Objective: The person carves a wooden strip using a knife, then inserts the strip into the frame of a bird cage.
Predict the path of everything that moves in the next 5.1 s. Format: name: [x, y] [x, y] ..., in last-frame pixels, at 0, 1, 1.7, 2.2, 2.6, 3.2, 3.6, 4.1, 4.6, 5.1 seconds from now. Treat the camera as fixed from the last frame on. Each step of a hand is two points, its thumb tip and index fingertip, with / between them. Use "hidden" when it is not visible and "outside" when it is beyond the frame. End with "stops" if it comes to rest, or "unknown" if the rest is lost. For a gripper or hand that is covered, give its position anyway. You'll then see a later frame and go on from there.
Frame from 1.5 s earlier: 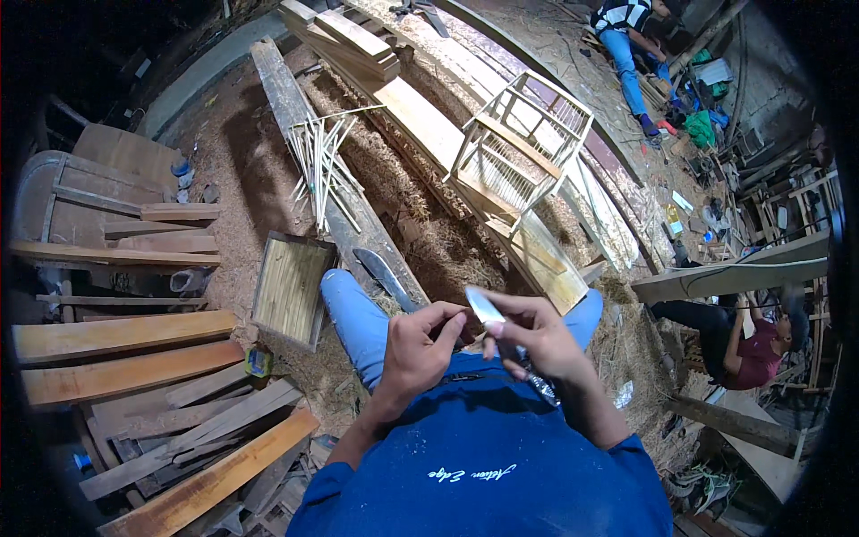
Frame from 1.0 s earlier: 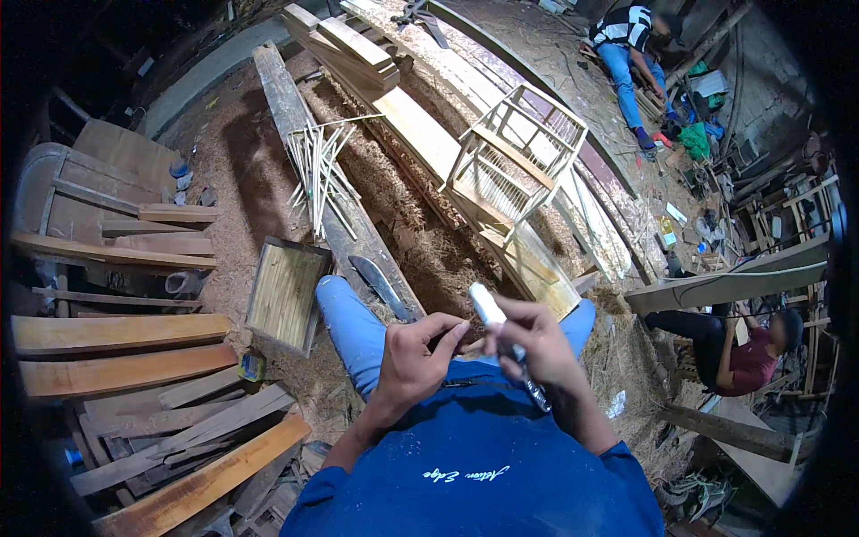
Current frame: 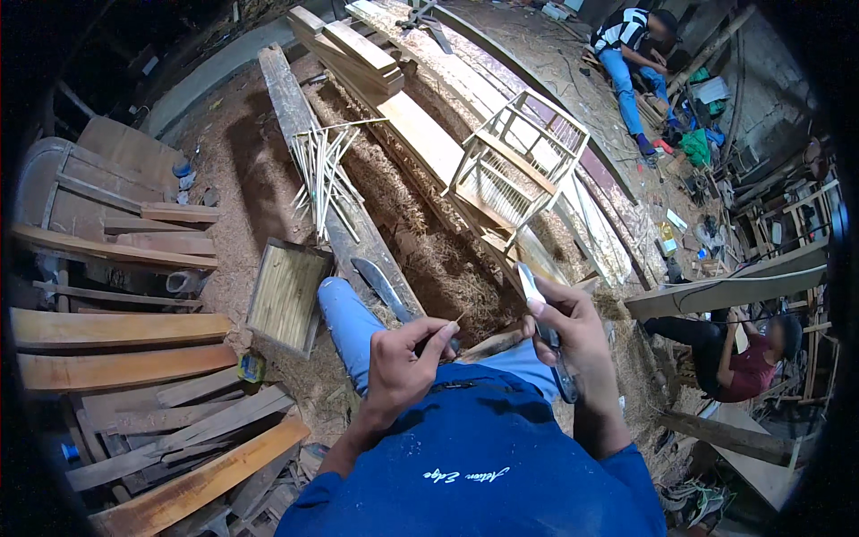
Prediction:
small carving knife: [545, 326] [501, 352] [538, 329] [500, 359] [504, 359] [513, 355] [521, 343] [505, 361] [517, 352] [538, 337]
right hand: [524, 304]/[513, 274] [482, 339]/[465, 298] [516, 310]/[506, 277] [480, 346]/[462, 308] [485, 347]/[467, 307] [492, 342]/[475, 300] [506, 331]/[490, 292] [484, 352]/[464, 310] [499, 338]/[483, 296] [515, 322]/[504, 284]

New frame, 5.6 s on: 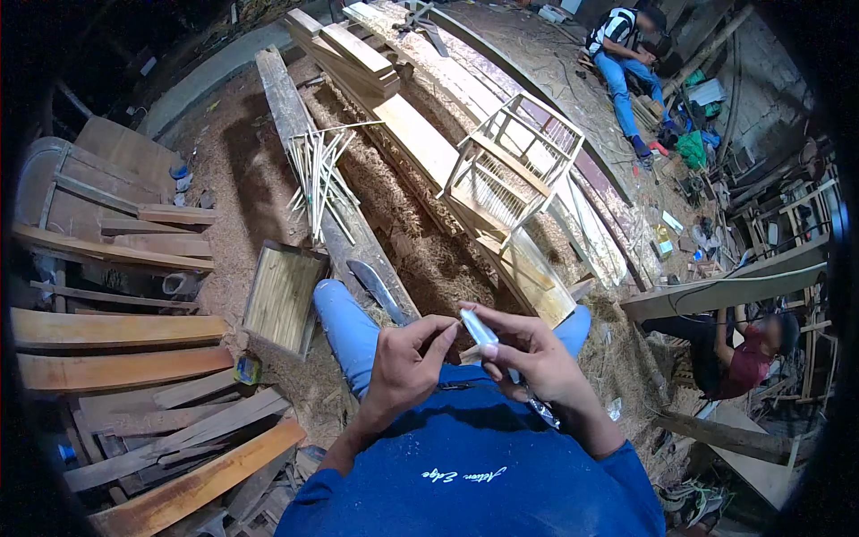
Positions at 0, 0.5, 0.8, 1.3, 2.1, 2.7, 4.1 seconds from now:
small carving knife: [502, 361] [498, 362] [517, 349] [499, 367] [498, 367] [496, 368] [516, 316]
right hand: [485, 345]/[470, 298] [476, 351]/[458, 313] [502, 329]/[491, 293] [478, 354]/[458, 308] [476, 356]/[457, 314] [474, 357]/[454, 312] [494, 282]/[494, 295]

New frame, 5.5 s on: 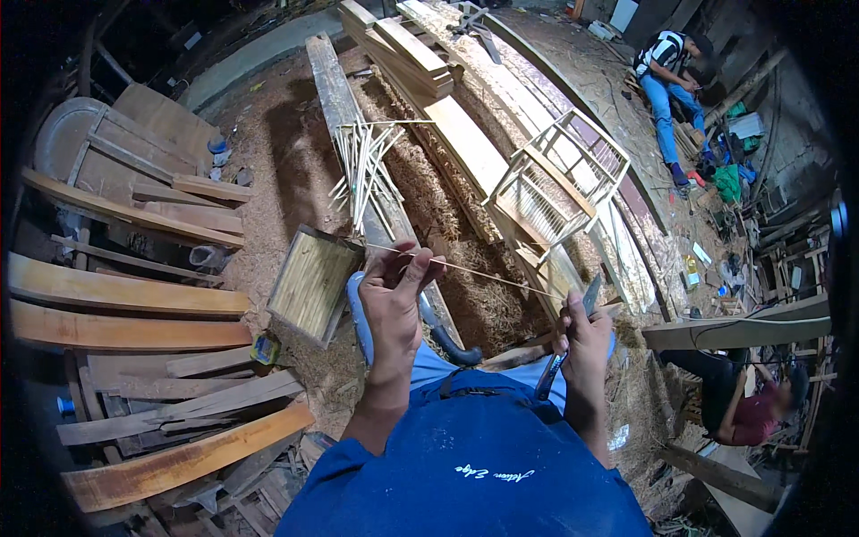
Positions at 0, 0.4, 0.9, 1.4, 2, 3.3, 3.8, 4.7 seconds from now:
small carving knife: [569, 336] [569, 335] [545, 331] [525, 341] [531, 342] [565, 335] [528, 350] [565, 334]
thin wooden strip: [459, 267] [439, 268] [466, 255] [490, 291] [495, 301] [486, 311] [491, 311] [485, 315]
left hand: [422, 257]/[410, 240] [398, 254]/[398, 240] [453, 267]/[456, 246] [480, 302]/[483, 286] [486, 312]/[487, 298] [478, 318]/[478, 305] [482, 317]/[484, 303] [479, 323]/[479, 310]
right hand: [575, 291]/[568, 307] [580, 289]/[567, 302] [543, 297]/[539, 263] [512, 313]/[501, 273] [519, 314]/[505, 291] [552, 303]/[546, 270] [513, 326]/[499, 294] [551, 306]/[544, 275]

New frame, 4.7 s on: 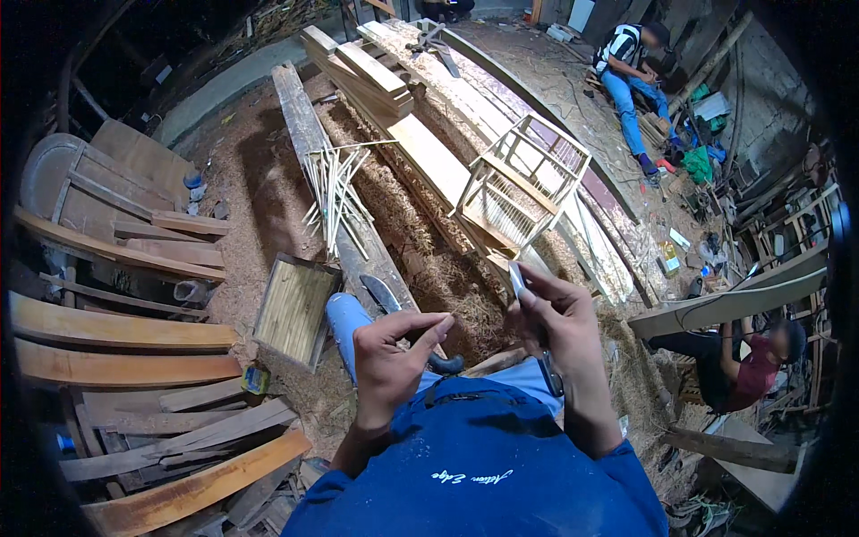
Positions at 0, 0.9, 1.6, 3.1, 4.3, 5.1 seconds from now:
small carving knife: [534, 325] [516, 333] [443, 342] [418, 407] stops
thin wooden strip: [454, 315] [467, 299] [411, 346] [391, 415] stops
left hand: [449, 323]/[448, 311] [456, 318]/[459, 297] [411, 352]/[413, 340] [392, 413]/[394, 417] stops
right hand: [516, 299]/[507, 271] [491, 315]/[490, 280] [425, 336]/[425, 328] [399, 406]/[404, 403] stops

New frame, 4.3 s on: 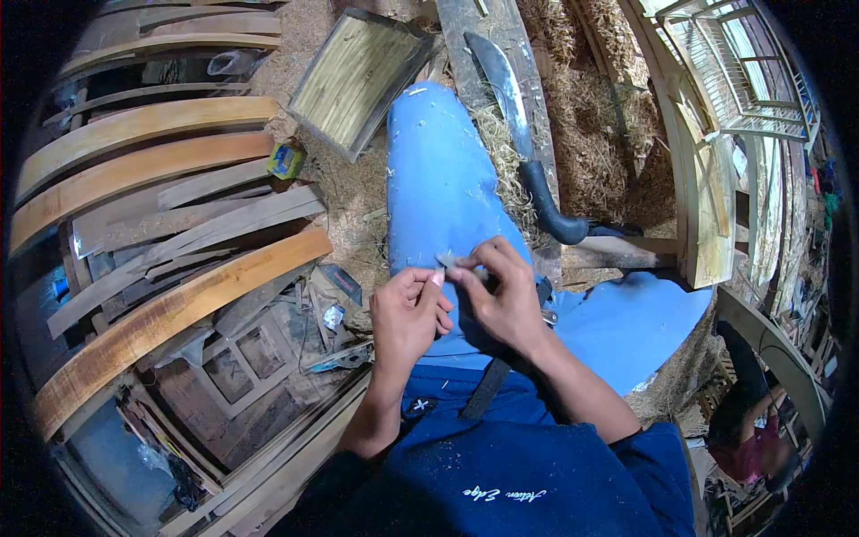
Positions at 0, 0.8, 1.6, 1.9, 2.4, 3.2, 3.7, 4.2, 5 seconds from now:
small carving knife: [491, 287] [490, 286] [490, 286] [490, 284] [488, 284] [487, 287] [492, 280] [555, 263] [566, 288]
thin wooden strip: [439, 277] [437, 278] [436, 278] [412, 339] [407, 353] [407, 353] [405, 352] [433, 355] [468, 347]
left hand: [440, 273]/[442, 279] [439, 277]/[439, 285] [440, 275]/[440, 281] [438, 275]/[438, 277] [438, 271]/[443, 277] [436, 271]/[440, 282] [436, 275]/[443, 279] [458, 294]/[469, 300] [506, 299]/[511, 280]
right hand: [459, 273]/[467, 267] [459, 275]/[470, 271] [462, 274]/[470, 267] [460, 271]/[468, 265] [459, 271]/[466, 264] [456, 275]/[463, 267] [461, 264]/[470, 260] [508, 241]/[508, 244] [524, 268]/[519, 271]

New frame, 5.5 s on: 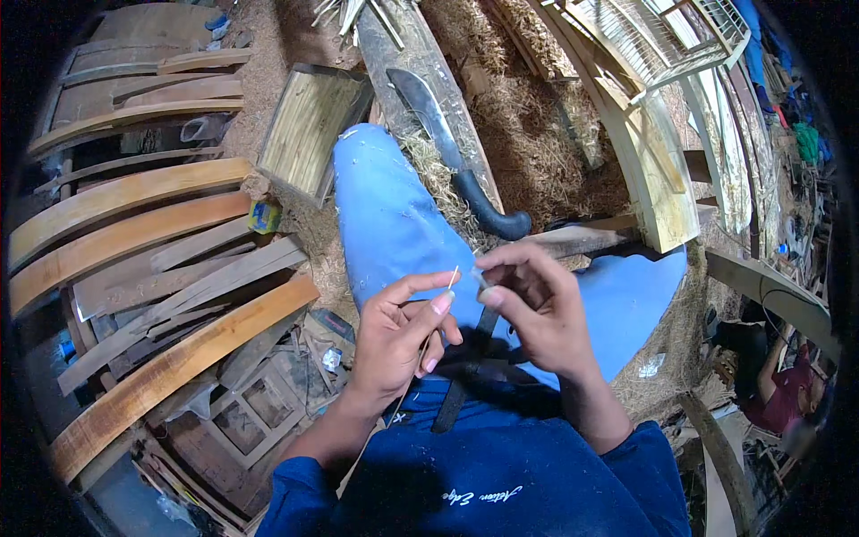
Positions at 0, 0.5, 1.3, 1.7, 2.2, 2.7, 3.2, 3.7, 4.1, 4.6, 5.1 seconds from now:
small carving knife: [510, 303] [498, 313] [501, 309] [524, 279] [506, 304] [505, 302] [537, 264] [506, 302] [513, 294] [516, 291] [610, 223]
thin wooden strip: [419, 360] [428, 351] [435, 335] [439, 327] [441, 328] [442, 328] [447, 327] [447, 326] [446, 326] [447, 323] [442, 271]
left hand: [445, 299]/[453, 277] [444, 310]/[451, 293] [456, 306]/[461, 295] [456, 304]/[461, 289] [457, 305]/[465, 294] [457, 301]/[462, 289] [462, 304]/[469, 296] [459, 304]/[472, 297] [459, 301]/[471, 294] [460, 299]/[475, 296] [446, 271]/[455, 246]
right hand: [482, 294]/[483, 263] [462, 314]/[460, 264] [464, 310]/[478, 238] [483, 281]/[513, 210] [471, 289]/[502, 245] [474, 302]/[497, 299] [500, 264]/[520, 266] [473, 304]/[495, 300] [484, 298]/[504, 293] [483, 288]/[504, 283] [603, 216]/[609, 203]

